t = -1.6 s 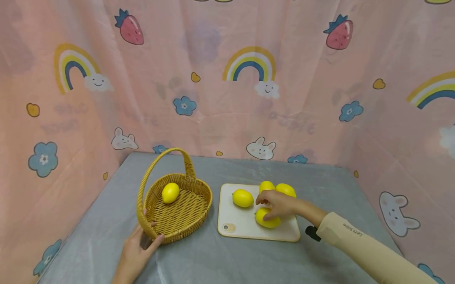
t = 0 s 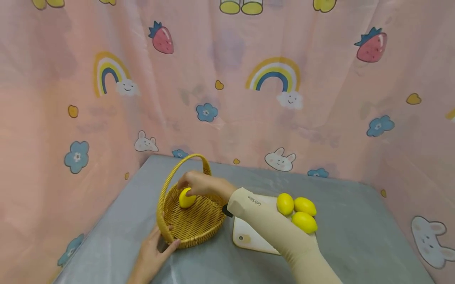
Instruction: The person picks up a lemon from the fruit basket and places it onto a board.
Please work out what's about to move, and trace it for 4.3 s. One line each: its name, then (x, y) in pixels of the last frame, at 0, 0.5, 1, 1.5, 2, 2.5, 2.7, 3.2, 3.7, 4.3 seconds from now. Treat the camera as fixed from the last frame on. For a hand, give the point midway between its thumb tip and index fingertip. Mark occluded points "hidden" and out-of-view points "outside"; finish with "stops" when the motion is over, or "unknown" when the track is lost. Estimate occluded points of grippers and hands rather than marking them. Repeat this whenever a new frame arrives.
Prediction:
yellow lemon: (187, 198) (187, 198) (186, 200) (204, 203) (212, 207) (210, 203) (217, 197) (250, 211) (261, 229) (262, 234)
right hand: (189, 191) (189, 195) (190, 201) (199, 205) (211, 207) (208, 202) (217, 195) (250, 206) (260, 224) (261, 229)

